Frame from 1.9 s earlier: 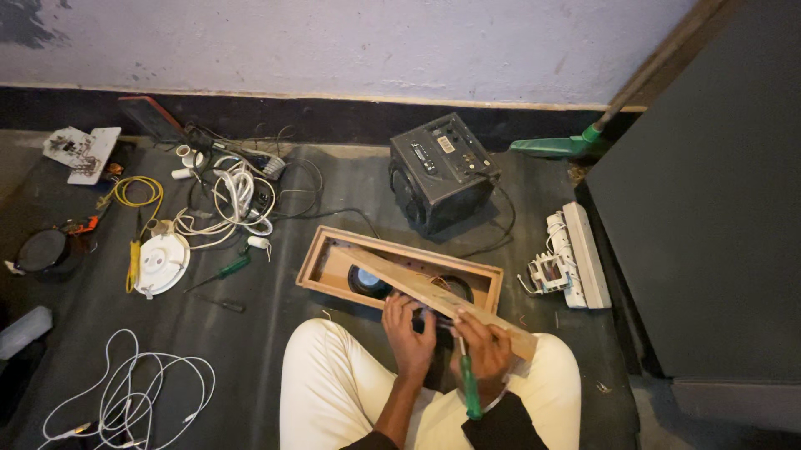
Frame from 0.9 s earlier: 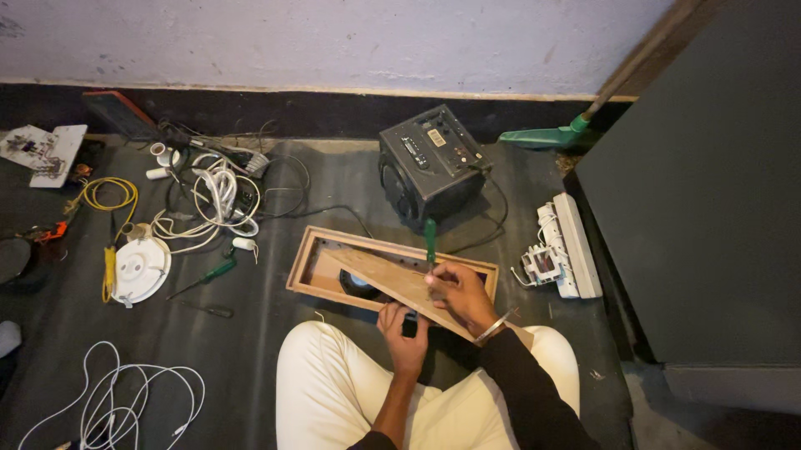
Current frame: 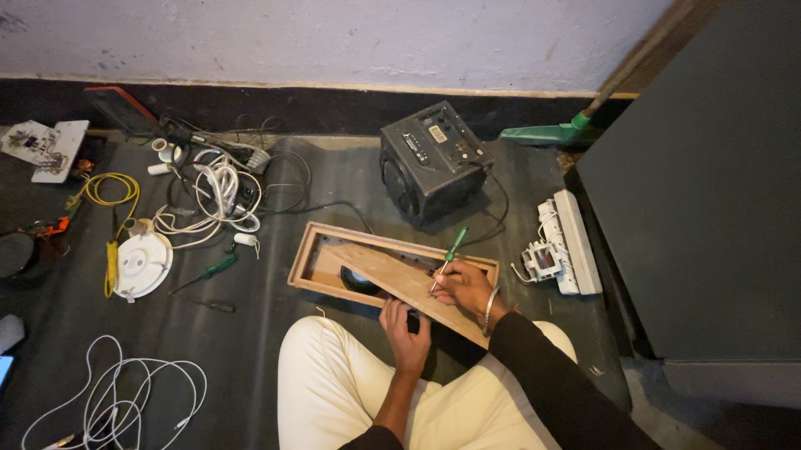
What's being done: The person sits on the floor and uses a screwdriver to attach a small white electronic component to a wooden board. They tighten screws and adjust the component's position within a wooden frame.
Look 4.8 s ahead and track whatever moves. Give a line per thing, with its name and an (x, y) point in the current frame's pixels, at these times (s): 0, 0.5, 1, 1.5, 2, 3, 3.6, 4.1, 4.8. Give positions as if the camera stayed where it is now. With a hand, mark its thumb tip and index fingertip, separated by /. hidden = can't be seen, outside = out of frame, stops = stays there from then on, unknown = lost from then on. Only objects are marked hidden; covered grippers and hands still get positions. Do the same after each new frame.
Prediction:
right hand: (438, 278)/(439, 279) (434, 281)/(433, 281) (433, 284)/(432, 283) (427, 286)/(428, 286) (432, 287)/(449, 254) (432, 275)/(459, 220) (430, 264)/(454, 220) (442, 263)/(458, 223) (437, 263)/(458, 225)

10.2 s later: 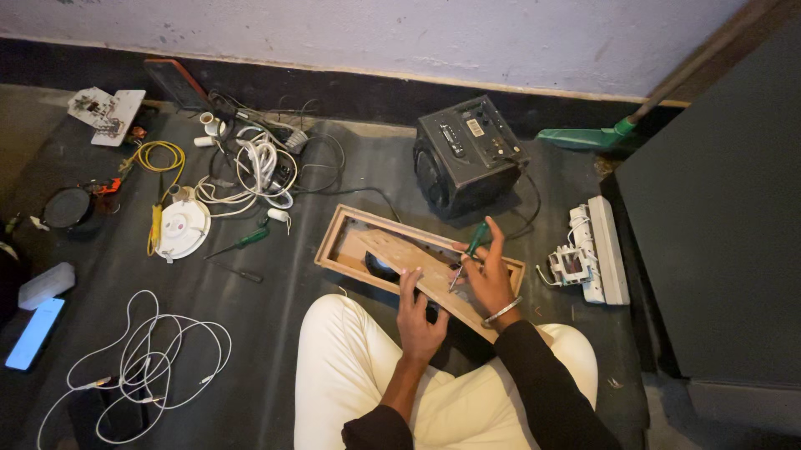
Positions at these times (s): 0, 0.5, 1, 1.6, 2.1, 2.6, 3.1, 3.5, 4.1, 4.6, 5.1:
green-handled screwdriver: (469, 252) (478, 243) (448, 244) (399, 248) (397, 246) (439, 239) (475, 247) (473, 250) (477, 252) (477, 256) (468, 247)
left hand: (447, 303)/(434, 281) (425, 296)/(426, 302) (394, 276)/(384, 249) (328, 283)/(328, 253) (332, 281)/(330, 253) (361, 278)/(354, 256) (416, 294)/(411, 292) (442, 302)/(429, 298) (448, 305)/(434, 293) (448, 307)/(436, 291) (440, 305)/(435, 301)
right hand: (464, 257)/(489, 217) (468, 249)/(496, 216) (442, 249)/(443, 227) (392, 253)/(395, 235) (391, 252)/(393, 235) (436, 242)/(435, 233) (472, 240)/(479, 236) (471, 245)/(478, 239) (476, 247)/(483, 237) (477, 249)/(482, 243) (461, 246)/(477, 217)

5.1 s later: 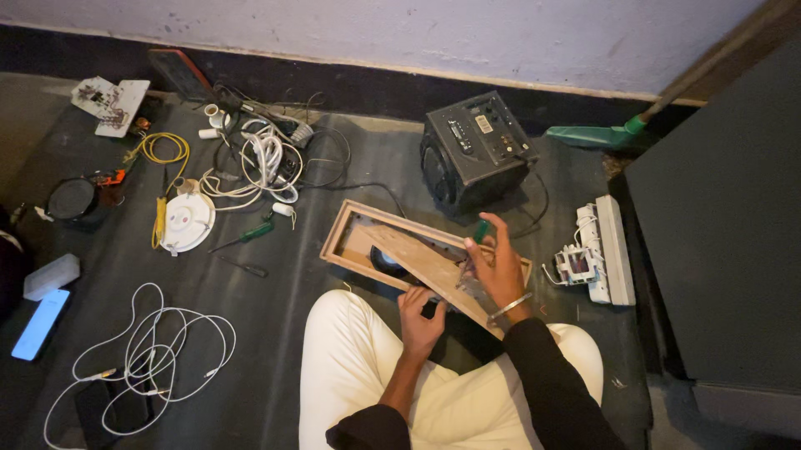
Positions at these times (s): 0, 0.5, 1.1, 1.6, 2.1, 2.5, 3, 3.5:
right hand: (468, 243)/(485, 215) (473, 244)/(487, 211) (466, 243)/(480, 213) (474, 246)/(486, 215) (471, 248)/(489, 214) (470, 246)/(490, 216) (470, 246)/(489, 214) (458, 263)/(499, 212)

